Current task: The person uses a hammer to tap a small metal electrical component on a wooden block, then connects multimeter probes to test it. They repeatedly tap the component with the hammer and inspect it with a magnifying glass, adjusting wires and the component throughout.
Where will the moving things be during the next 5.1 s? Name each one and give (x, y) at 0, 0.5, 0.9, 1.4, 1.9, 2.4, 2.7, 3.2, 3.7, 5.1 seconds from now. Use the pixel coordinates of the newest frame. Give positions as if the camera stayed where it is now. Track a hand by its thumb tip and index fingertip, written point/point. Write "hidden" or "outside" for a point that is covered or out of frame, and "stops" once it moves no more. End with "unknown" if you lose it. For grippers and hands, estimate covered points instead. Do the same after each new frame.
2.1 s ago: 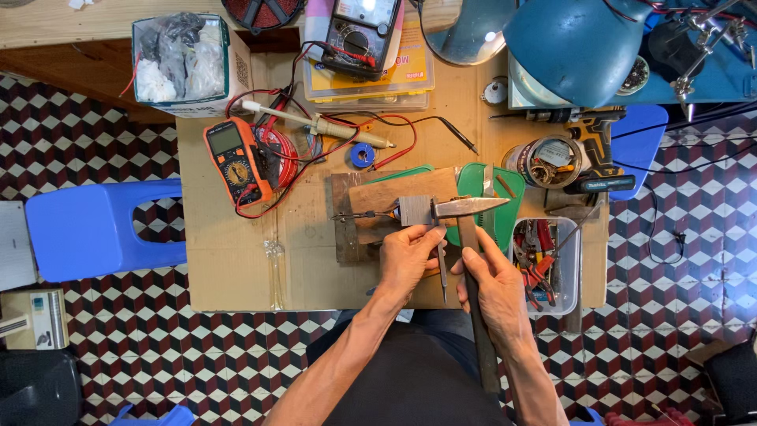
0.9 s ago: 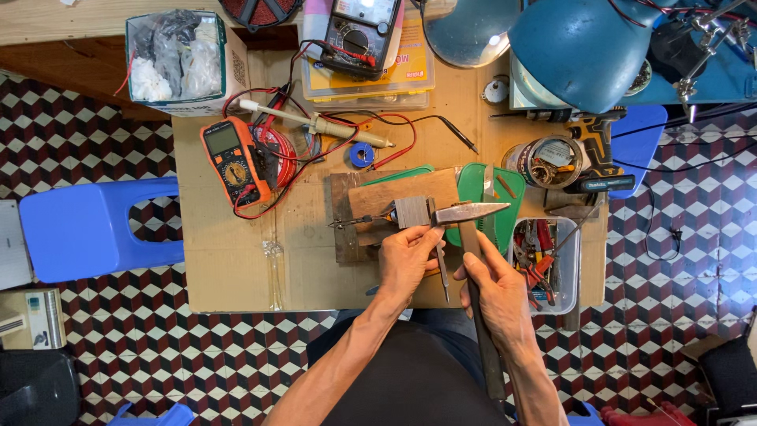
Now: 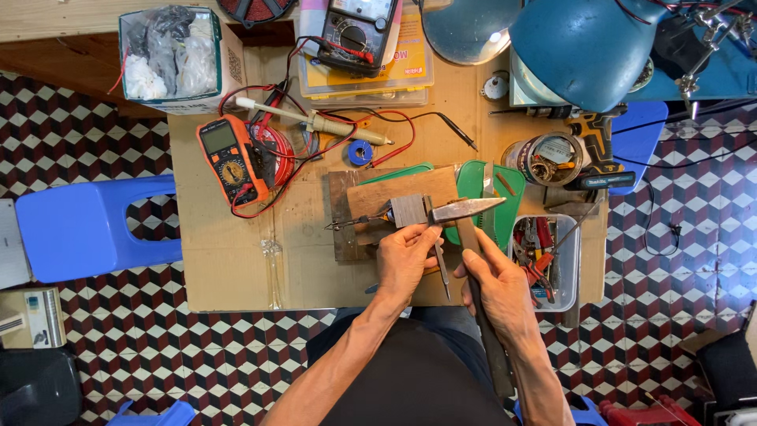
hammer with wooden handle: (472, 258) (480, 252) (477, 254) (473, 267) (471, 265) (470, 256) (469, 255) (476, 250) (482, 244) (472, 247)
right hand: (469, 254)/(470, 227) (477, 246)/(478, 218) (475, 253)/(479, 226) (449, 275)/(459, 265) (447, 275)/(462, 256) (471, 254)/(462, 235) (470, 253)/(461, 237) (475, 245)/(463, 236) (480, 237)/(464, 235) (470, 246)/(459, 227)

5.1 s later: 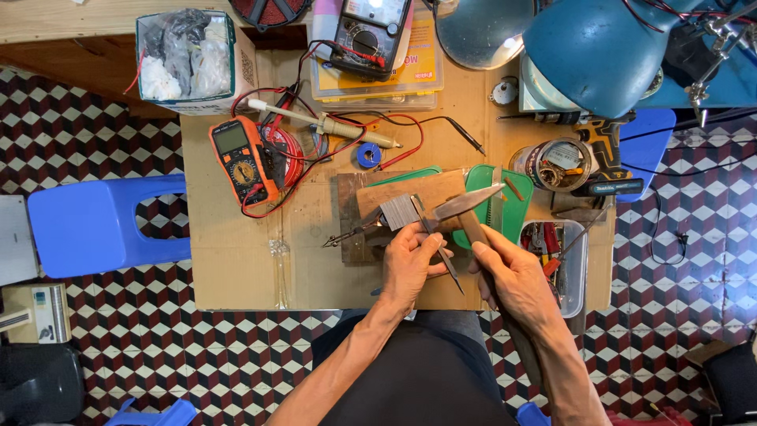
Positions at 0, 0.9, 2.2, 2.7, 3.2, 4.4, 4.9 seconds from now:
hammer with wooden handle: (483, 250) (533, 265) (549, 279) stops
thin metal file: (439, 246) (429, 250) hidden (420, 279) (420, 279) (420, 279) hidden
small metal transformer with copper prongs: (397, 213) (397, 213) (397, 213) (369, 217) (490, 124) (521, 43) (501, 40)
left hand: (438, 236)/(438, 227) (432, 239)/(432, 230) (434, 291)/(438, 267) (372, 278)/(369, 277) (468, 200)/(457, 157) (466, 177)/(445, 140) (447, 189)/(439, 148)
right hand: (480, 248)/(469, 229) (531, 262)/(520, 246) (535, 280)/(570, 266) (402, 234)/(386, 194) (465, 210)/(461, 165) (455, 192)/(451, 128) (470, 187)/(464, 138)

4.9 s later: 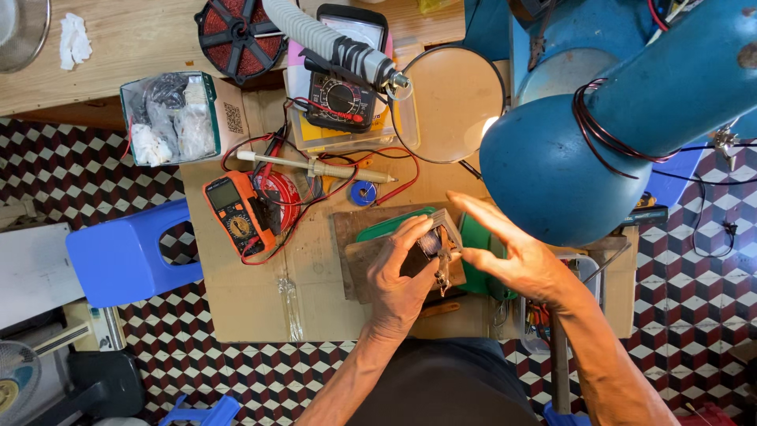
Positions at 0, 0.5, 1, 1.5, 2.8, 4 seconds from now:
small metal transformer with copper prongs: (438, 239) (430, 242) (432, 247) (433, 249) (425, 251) (404, 288)
left hand: (440, 258)/(426, 223) (436, 262)/(422, 228) (441, 271)/(428, 234) (438, 272)/(431, 239) (445, 267)/(420, 231) (336, 302)/(348, 289)
right hand: (464, 256)/(456, 199) (454, 239)/(443, 210) (453, 247)/(441, 221) (450, 251)/(450, 223) (449, 236)/(447, 224) (428, 286)/(414, 255)

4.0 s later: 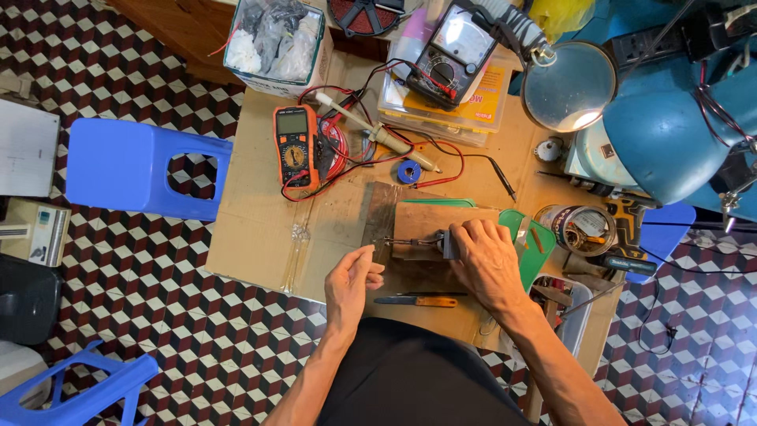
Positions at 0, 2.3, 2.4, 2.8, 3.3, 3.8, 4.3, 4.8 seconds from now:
small metal transformer with copper prongs: (448, 244) (435, 225) stops
pair of red and black digital multimeter probes: (479, 175) (470, 183) (458, 170) outside (307, 210) (271, 199) stops
red analog multimeter probe: (438, 85) (438, 85) (438, 85) (438, 85) (438, 85) (438, 85) (438, 85) (399, 125)
black analog multimeter probe: (432, 92) (432, 92) (432, 92) (432, 92) (432, 92) (432, 92) (432, 92) (414, 141)
left hand: (366, 253)/(373, 249) (458, 179)/(460, 171) (454, 167)/(453, 158) outside (293, 312)/(286, 294) (319, 97)/(326, 84) (334, 54)/(328, 57) (211, 229)/(208, 213)

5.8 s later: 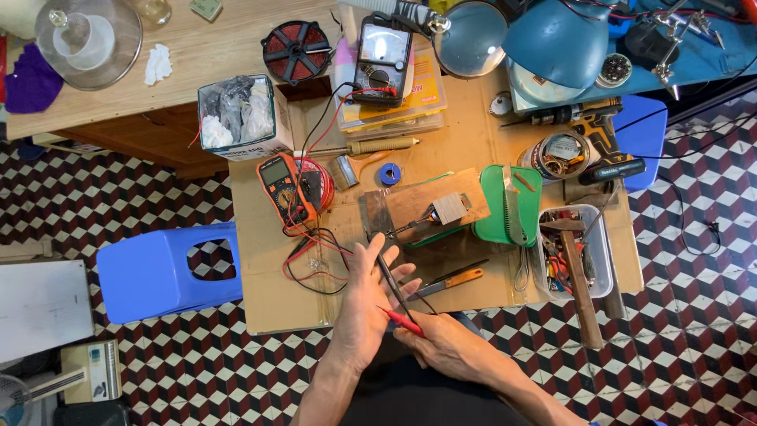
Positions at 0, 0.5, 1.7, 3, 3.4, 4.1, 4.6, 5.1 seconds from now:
red analog multimeter probe: (402, 321) (532, 237) (476, 223) (473, 225) (471, 228) (476, 225) stops
black analog multimeter probe: (388, 275) (356, 248) (385, 264) (386, 271) stops
left hand: (359, 253)/(380, 238) (357, 244)/(361, 229) (380, 247)/(386, 242) (387, 249)/(389, 245) stops
right hand: (397, 332)/(407, 342) (511, 238)/(513, 221) (464, 218)/(464, 206) (468, 227)/(466, 214) (467, 232)/(464, 217) (469, 227)/(470, 213) (469, 222)/(481, 221) (469, 224)/(481, 222)

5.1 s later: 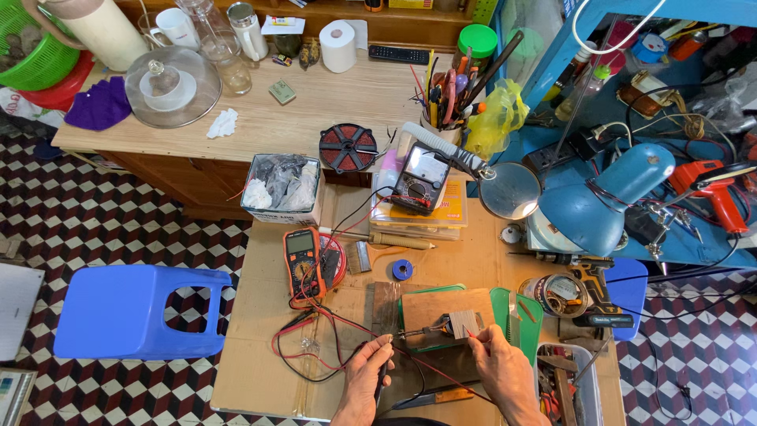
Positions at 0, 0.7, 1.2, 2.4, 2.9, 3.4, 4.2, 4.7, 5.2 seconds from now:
red analog multimeter probe: (479, 344) (483, 350) (481, 343) (335, 346) stops
black analog multimeter probe: (383, 368) (386, 373) (387, 365) (325, 328) (335, 343) stops
left hand: (388, 346)/(391, 342) (389, 352)/(393, 346) (391, 345)/(395, 339) (329, 324)/(327, 316) (347, 296)/(346, 288) (360, 368)/(352, 354) outside/(407, 420) (427, 418)/(421, 406) outside/(412, 417)
right hand: (472, 341)/(483, 342) (481, 348)/(491, 349) (480, 343)/(489, 344) (416, 382)/(416, 385) outside/(538, 414) (580, 331)/(577, 328) (574, 308)/(564, 301) (547, 330)/(542, 314) (566, 323)/(559, 316)

